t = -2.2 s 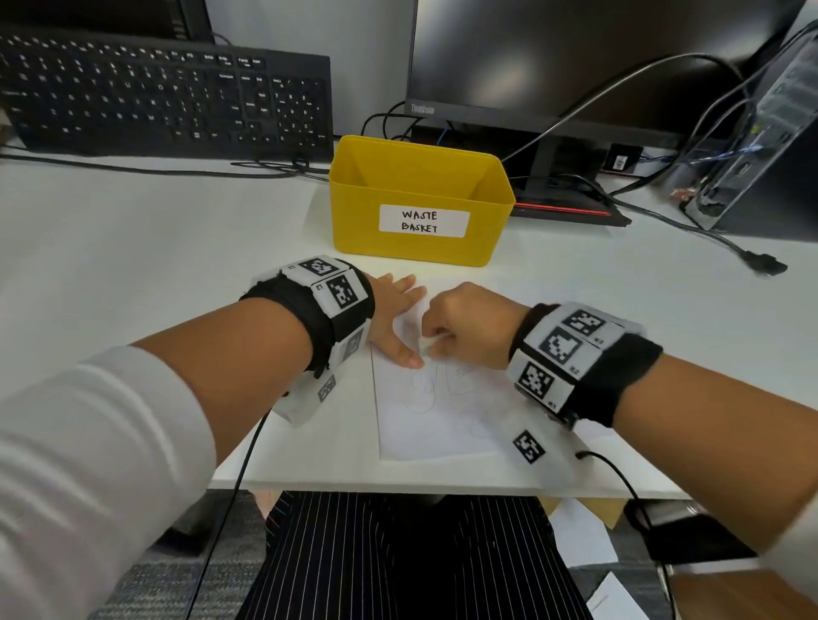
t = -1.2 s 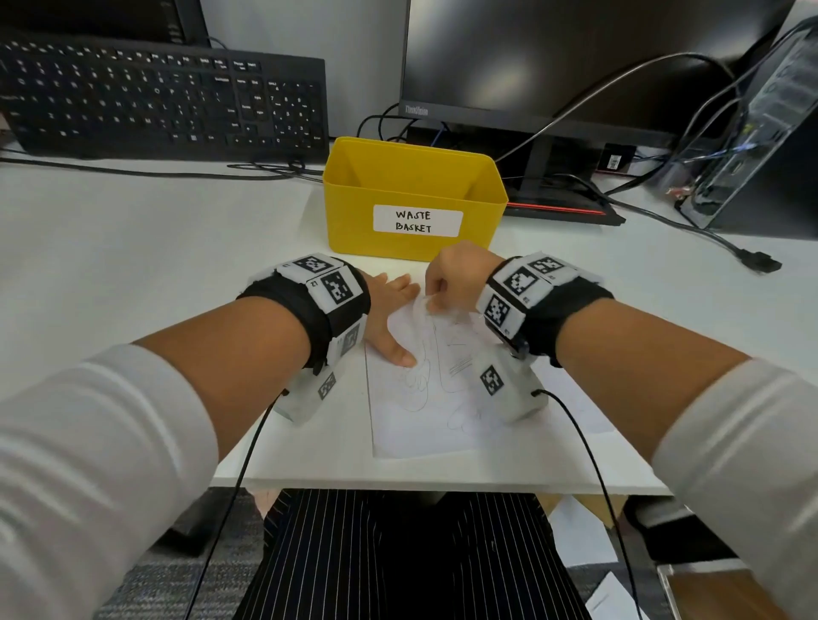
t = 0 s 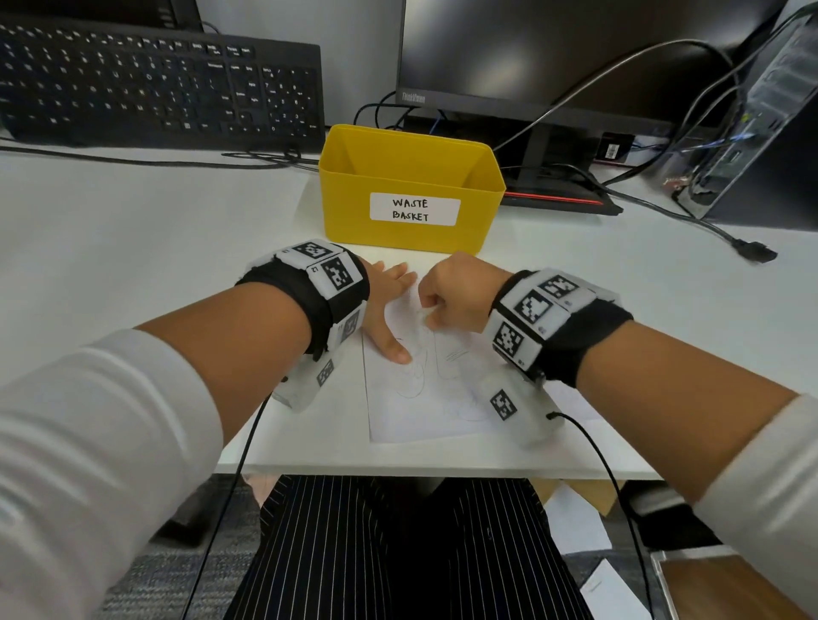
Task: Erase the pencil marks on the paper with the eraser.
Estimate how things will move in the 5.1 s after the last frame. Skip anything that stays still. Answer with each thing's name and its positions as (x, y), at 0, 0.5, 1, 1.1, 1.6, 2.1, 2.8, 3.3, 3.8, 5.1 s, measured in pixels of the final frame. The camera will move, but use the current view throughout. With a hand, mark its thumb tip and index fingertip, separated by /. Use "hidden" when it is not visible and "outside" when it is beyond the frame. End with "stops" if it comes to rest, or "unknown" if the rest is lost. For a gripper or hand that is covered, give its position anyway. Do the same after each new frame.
small white eraser: (423, 314) (422, 315) (422, 321) (421, 321) (421, 342) (417, 326) (419, 359) (412, 352) (417, 356) (398, 354)
left hand: (403, 356)/(415, 268) (403, 356)/(414, 270) (406, 362)/(425, 287) (407, 361)/(430, 297) (412, 381)/(423, 298) (411, 384)/(427, 296) (411, 384)/(419, 291) (412, 382)/(418, 295) (403, 387)/(412, 293) (401, 386)/(401, 300)
right hand: (426, 314)/(439, 309) (423, 313)/(437, 313) (419, 317)/(425, 309) (420, 318)/(422, 310) (424, 337)/(447, 340) (419, 323)/(427, 322) (416, 356)/(411, 356) (409, 345)/(403, 343) (410, 355)/(418, 349) (398, 349)/(418, 354)

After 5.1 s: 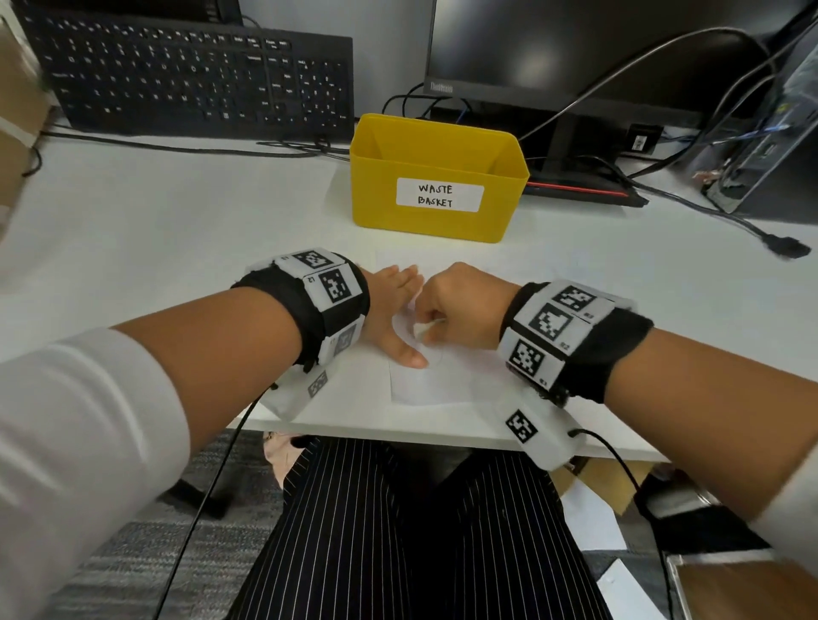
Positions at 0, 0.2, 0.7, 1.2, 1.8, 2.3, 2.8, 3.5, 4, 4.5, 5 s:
small white eraser: (419, 330) (418, 301) (415, 302) (418, 310) (430, 326) (425, 355) (423, 359) (433, 310) (435, 323) (437, 330) (439, 336)
left hand: (421, 361)/(424, 282) (423, 364)/(428, 277) (424, 362)/(427, 276) (414, 377)/(431, 280) (413, 367)/(421, 272) (409, 363)/(417, 270) (404, 365)/(416, 271) (405, 365)/(418, 270) (406, 372)/(441, 284) stops
right hand: (420, 325)/(439, 330) (413, 296)/(425, 295) (411, 298)/(429, 299) (413, 306)/(430, 306) (427, 327)/(424, 311) (423, 350)/(428, 342) (418, 356)/(416, 350) (432, 308)/(437, 300) (436, 320)/(440, 316) (437, 327)/(442, 325) (439, 331)/(448, 330)

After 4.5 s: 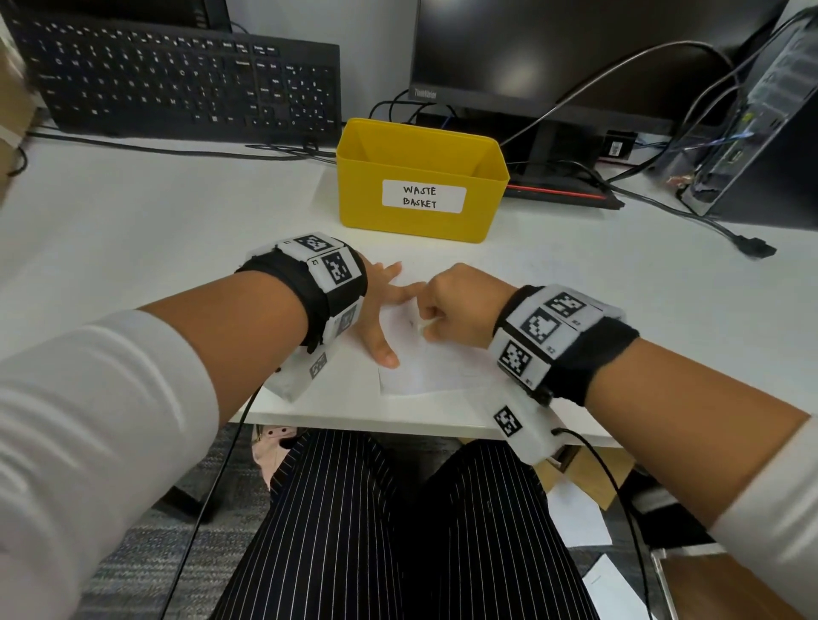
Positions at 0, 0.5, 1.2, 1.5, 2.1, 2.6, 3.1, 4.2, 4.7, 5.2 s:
small white eraser: (422, 326) (423, 332) (421, 323) (425, 341) (422, 312) (412, 316) (417, 315) hidden (446, 266) (436, 289)
left hand: (388, 363)/(422, 282) (387, 363)/(423, 282) (388, 366)/(425, 284) (384, 366)/(422, 283) (388, 363)/(425, 283) (387, 362)/(416, 292) (387, 364)/(421, 292) (387, 362)/(419, 287) (392, 360)/(407, 267) (388, 361)/(412, 262)
right hand: (421, 322)/(426, 321) (423, 327)/(432, 325) (414, 320)/(420, 318) (421, 335)/(428, 329) (419, 312)/(417, 298) (406, 304)/(410, 303) (410, 299)/(411, 301) (407, 337)/(404, 344) (446, 259)/(441, 262) (436, 275)/(432, 279)

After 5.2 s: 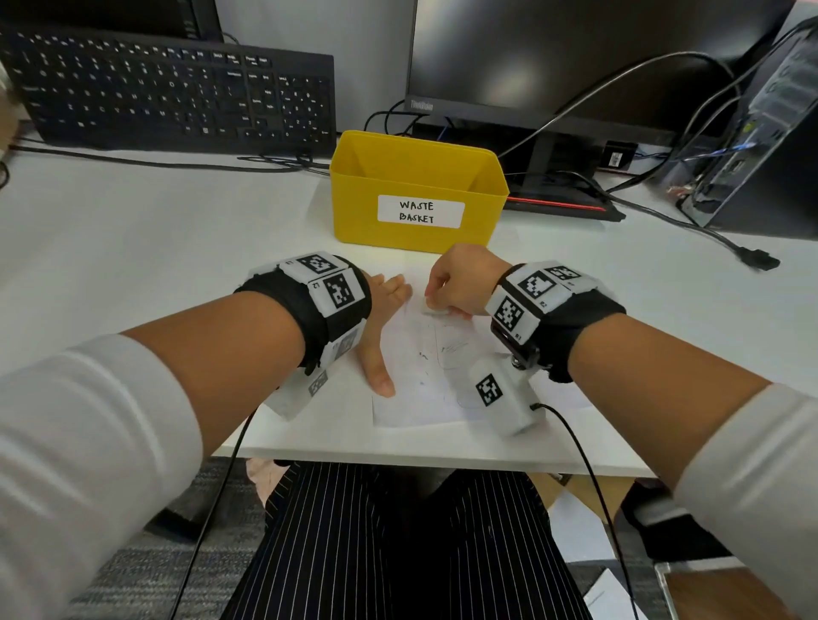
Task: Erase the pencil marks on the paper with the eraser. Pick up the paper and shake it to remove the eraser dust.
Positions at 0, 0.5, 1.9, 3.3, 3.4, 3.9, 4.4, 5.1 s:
white paper sheet with pencil drawing: (468, 343) (468, 343) (468, 343) (468, 343) (468, 343) (468, 343) (468, 343) (520, 349)
small white eraser: (435, 308) (431, 306) (432, 309) (430, 321) (430, 295) (468, 332) (556, 307) hidden
left hand: (384, 385)/(409, 279) (385, 384)/(407, 280) (382, 388)/(406, 280) (399, 358)/(386, 265) (399, 358)/(385, 264) (405, 354)/(394, 273) (390, 321)/(385, 307) (418, 317)/(398, 280)
right hand: (434, 294)/(430, 297) (433, 292)/(430, 296) (428, 298)/(426, 303) (422, 315)/(426, 317) (424, 287)/(427, 290) (470, 325)/(473, 329) (563, 291)/(556, 298) (594, 351)/(613, 333)

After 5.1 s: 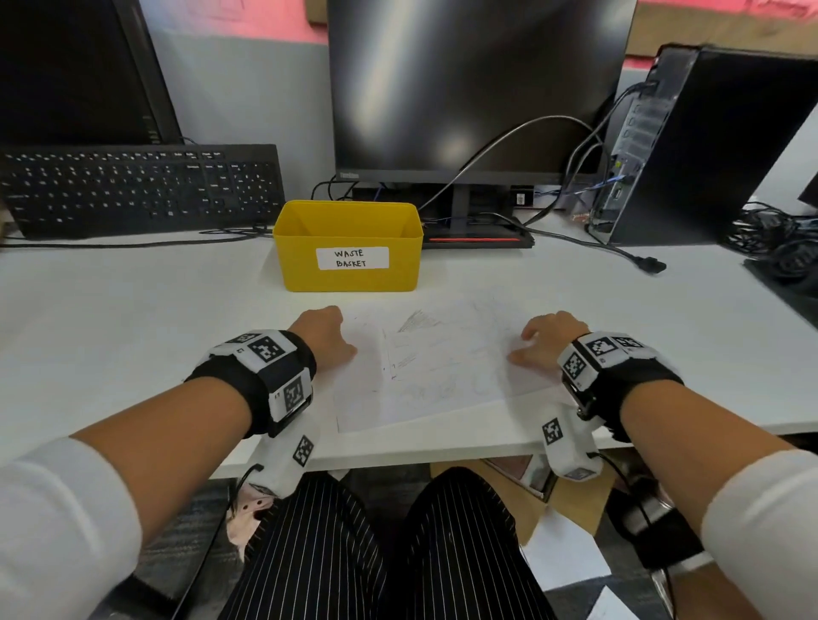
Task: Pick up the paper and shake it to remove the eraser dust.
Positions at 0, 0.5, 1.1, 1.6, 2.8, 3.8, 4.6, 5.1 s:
white paper sheet with pencil drawing: (441, 358) (427, 359) (419, 371) (416, 366) (383, 159) (361, 165) (368, 152) (384, 154)
left hand: (354, 343)/(337, 316) (324, 357)/(313, 332) (324, 375)/(308, 373) (302, 352)/(298, 348) (290, 154)/(288, 146) (292, 166)/(289, 152) (289, 142)/(300, 134) (281, 120)/(294, 114)
right hand: (509, 354)/(527, 338) (499, 374)/(535, 339) (498, 394)/(525, 367) (507, 371)/(523, 342) (446, 154)/(478, 154) (434, 187)/(432, 167) (304, 188)/(302, 132) (290, 213)/(288, 169)

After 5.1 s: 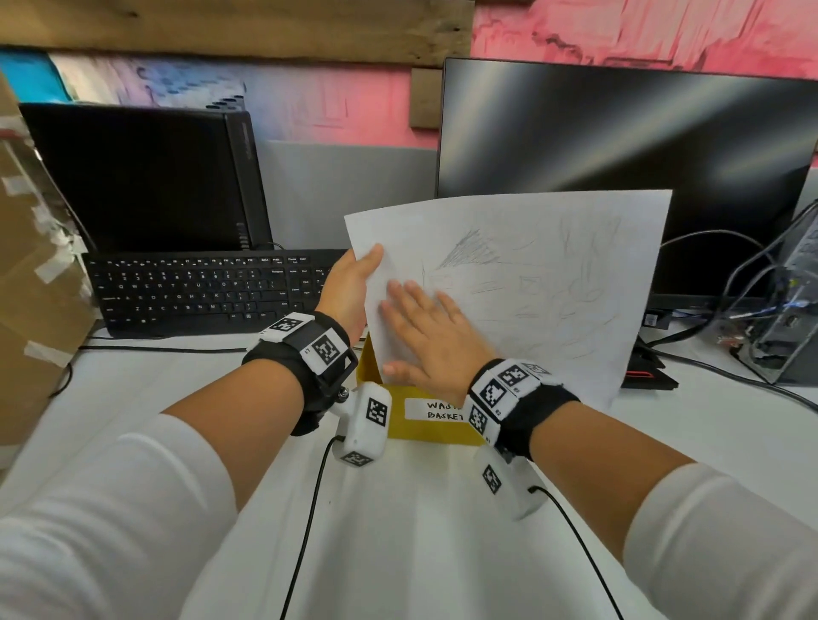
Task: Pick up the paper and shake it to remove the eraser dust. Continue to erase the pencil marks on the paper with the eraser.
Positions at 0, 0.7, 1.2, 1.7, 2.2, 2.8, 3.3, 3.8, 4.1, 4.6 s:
white paper sheet with pencil drawing: (505, 297) (486, 272) (473, 265) (462, 267) (469, 238) (525, 525) outside outside outside outside
small white eraser: (741, 558) (741, 558) (741, 558) (741, 558) (741, 558) (741, 558) (741, 558) (648, 563) (589, 567) (483, 573)
left hand: (380, 249)/(394, 240) (385, 240)/(401, 229) (389, 236)/(404, 228) (379, 237)/(397, 231) (376, 196)/(391, 191) (407, 403)/(418, 387) (429, 564)/(401, 443) outside/(454, 538) outside/(464, 521) outside/(471, 501)
right hand: (380, 363)/(381, 300) (401, 335)/(407, 284) (402, 321)/(408, 284) (401, 332)/(410, 293) (407, 400)/(422, 390) (578, 506)/(568, 484) outside/(547, 616) (697, 537)/(682, 507) (744, 547)/(723, 523) (486, 567)/(466, 551)

